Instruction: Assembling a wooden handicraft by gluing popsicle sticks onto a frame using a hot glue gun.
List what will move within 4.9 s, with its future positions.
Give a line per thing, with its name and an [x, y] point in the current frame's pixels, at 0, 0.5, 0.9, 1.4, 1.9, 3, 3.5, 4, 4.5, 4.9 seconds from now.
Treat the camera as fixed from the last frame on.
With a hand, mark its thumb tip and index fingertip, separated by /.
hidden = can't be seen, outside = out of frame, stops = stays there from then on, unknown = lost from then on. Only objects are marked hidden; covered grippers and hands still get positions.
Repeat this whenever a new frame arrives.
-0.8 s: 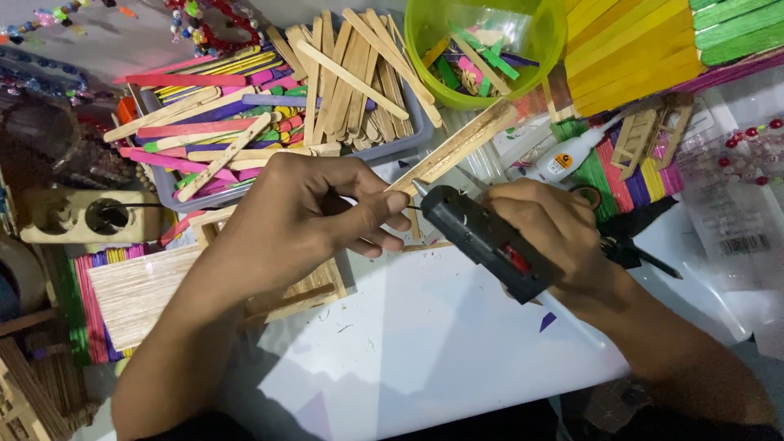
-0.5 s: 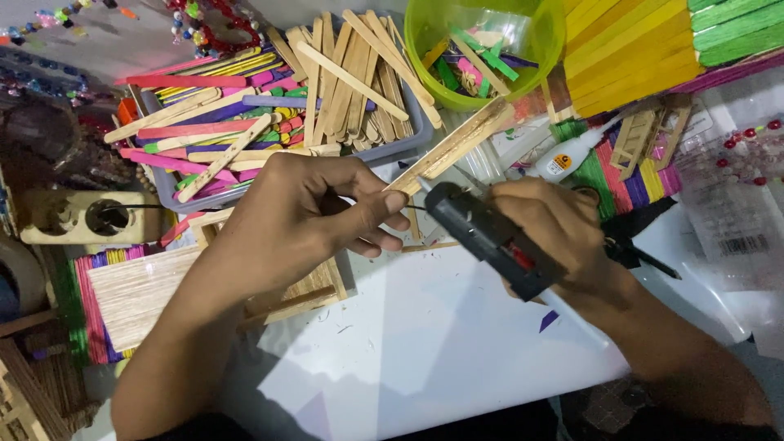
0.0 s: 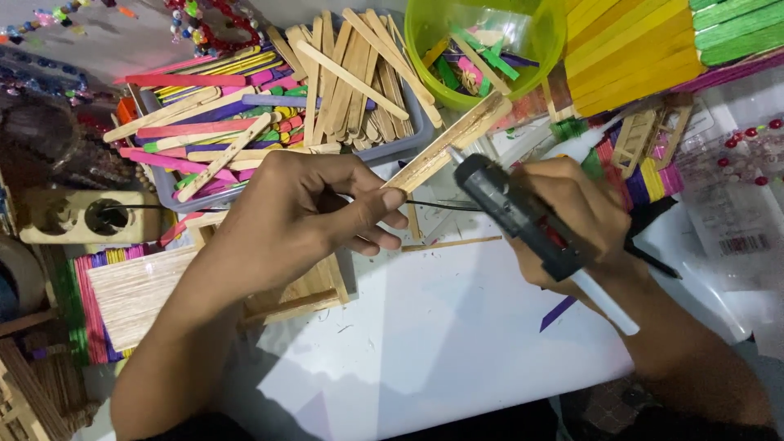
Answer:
black hot glue gun: [517, 214] [512, 217] [526, 211] [503, 225] [509, 220] [525, 212] [530, 210] [495, 234] [534, 203] [525, 205]
right hand: [526, 202]/[522, 194] [514, 209]/[520, 196] [524, 193]/[524, 183] [505, 216]/[512, 198] [511, 199]/[516, 192] [525, 192]/[525, 183] [521, 189]/[531, 186] [490, 224]/[501, 193] [535, 184]/[533, 170] [516, 182]/[525, 174]

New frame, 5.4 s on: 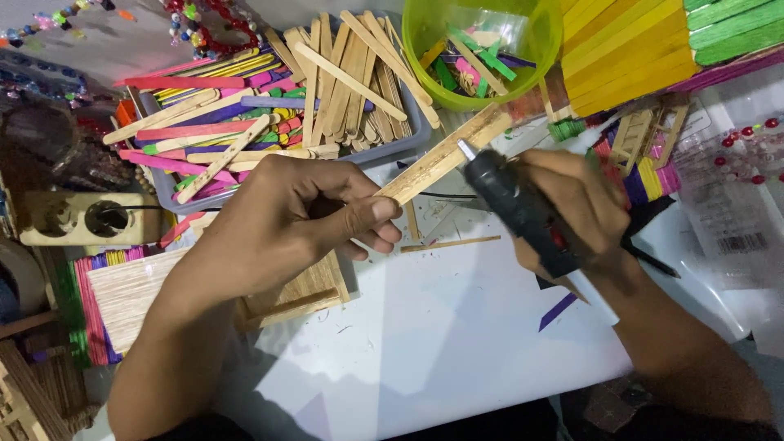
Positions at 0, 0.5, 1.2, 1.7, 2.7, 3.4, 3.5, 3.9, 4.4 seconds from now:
black hot glue gun: [519, 212] [508, 219] [498, 234] [487, 245] [484, 238] [496, 226] [486, 236] [489, 240] [491, 230]
right hand: [520, 187]/[523, 177] [503, 201]/[509, 181] [489, 195]/[496, 186] [471, 224]/[482, 198] [473, 208]/[486, 196] [488, 192]/[499, 184] [476, 205]/[483, 193] [478, 221]/[491, 193] [478, 200]/[493, 187]

